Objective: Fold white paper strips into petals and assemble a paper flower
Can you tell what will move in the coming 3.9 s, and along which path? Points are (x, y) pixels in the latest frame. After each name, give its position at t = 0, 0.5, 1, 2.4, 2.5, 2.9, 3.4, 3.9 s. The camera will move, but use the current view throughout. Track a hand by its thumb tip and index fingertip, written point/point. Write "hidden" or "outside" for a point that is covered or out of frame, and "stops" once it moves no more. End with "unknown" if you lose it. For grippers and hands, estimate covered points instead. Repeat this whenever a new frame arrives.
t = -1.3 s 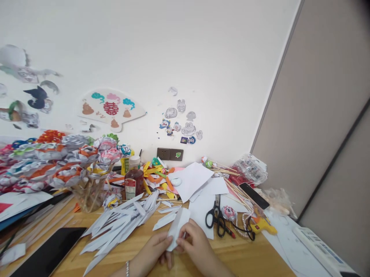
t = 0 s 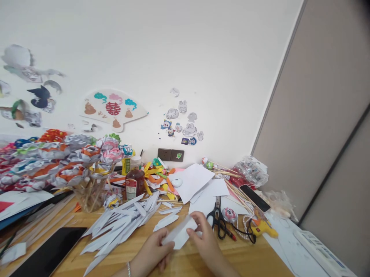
folded white paper piece: (180, 234) (176, 257) (179, 258) (182, 263) (183, 262) (183, 267) (178, 261) (175, 255)
left hand: (180, 241)/(172, 244) (179, 239)/(164, 248) (176, 236)/(170, 252) (178, 237)/(173, 250) (178, 238)/(174, 252) (181, 241)/(173, 259) (180, 240)/(171, 255) (182, 242)/(171, 252)
right hand: (189, 230)/(189, 218) (182, 240)/(181, 250) (179, 246)/(173, 240) (183, 241)/(173, 243) (182, 242)/(174, 242) (180, 245)/(182, 252) (182, 244)/(186, 251) (180, 240)/(186, 249)

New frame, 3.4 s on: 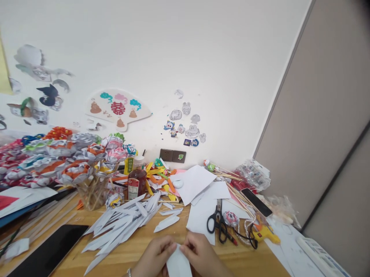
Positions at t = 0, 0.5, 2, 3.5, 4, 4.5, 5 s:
folded white paper piece: (179, 263) (176, 257) (180, 231) (175, 239) (174, 235) (181, 232) (176, 261)
left hand: (182, 242)/(172, 257) (183, 244)/(172, 254) (179, 238)/(176, 240) (181, 257)/(182, 250) (181, 248)/(178, 245) (177, 253)/(183, 245) (180, 239)/(171, 247)
right hand: (183, 247)/(187, 254) (181, 242)/(187, 251) (180, 251)/(177, 255) (181, 249)/(180, 244) (182, 234)/(184, 234) (186, 230)/(183, 235) (179, 251)/(175, 234)

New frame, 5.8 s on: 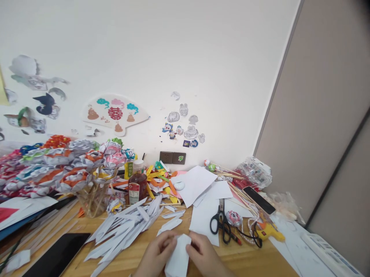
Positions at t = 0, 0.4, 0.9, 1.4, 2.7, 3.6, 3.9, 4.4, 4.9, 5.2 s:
folded white paper piece: (179, 257) (183, 259) (180, 264) (178, 264) (182, 246) (189, 252) (190, 262) (191, 262) (190, 259) (188, 258)
left hand: (181, 240)/(179, 242) (181, 241)/(179, 253) (180, 239)/(178, 252) (178, 238)/(175, 251) (171, 231)/(177, 231) (183, 244)/(178, 244) (189, 262)/(182, 254) (189, 257)/(180, 260) (184, 246)/(181, 262) (186, 245)/(184, 271)
right hand: (187, 246)/(191, 252) (185, 242)/(179, 244) (184, 253)/(174, 239) (182, 256)/(173, 240) (188, 236)/(185, 233) (191, 235)/(187, 235) (189, 240)/(185, 236) (185, 244)/(186, 247) (186, 240)/(189, 244) (186, 237)/(190, 242)

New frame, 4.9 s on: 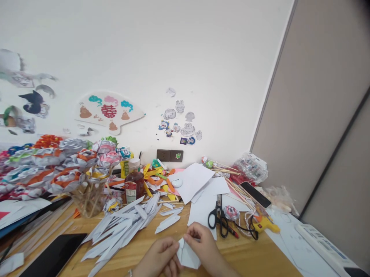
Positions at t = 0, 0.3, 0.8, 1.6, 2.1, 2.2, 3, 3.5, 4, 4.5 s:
folded white paper piece: (188, 255) (187, 253) (186, 254) (188, 263) (187, 264) (187, 265) (177, 236) (177, 235) (180, 239) (181, 239)
left hand: (182, 242)/(179, 258) (184, 241)/(183, 266) (184, 240)/(182, 264) (184, 245)/(181, 274) (185, 245)/(182, 274) (185, 245)/(181, 274) (174, 228)/(171, 239) (173, 227)/(170, 235) (176, 231)/(173, 240) (175, 232)/(176, 229)
right hand: (184, 236)/(188, 240) (184, 233)/(188, 238) (184, 234)/(187, 239) (184, 242)/(185, 247) (184, 246)/(184, 251) (184, 246)/(184, 252) (186, 230)/(187, 241) (187, 229)/(185, 234) (186, 232)/(186, 232) (186, 231)/(186, 229)

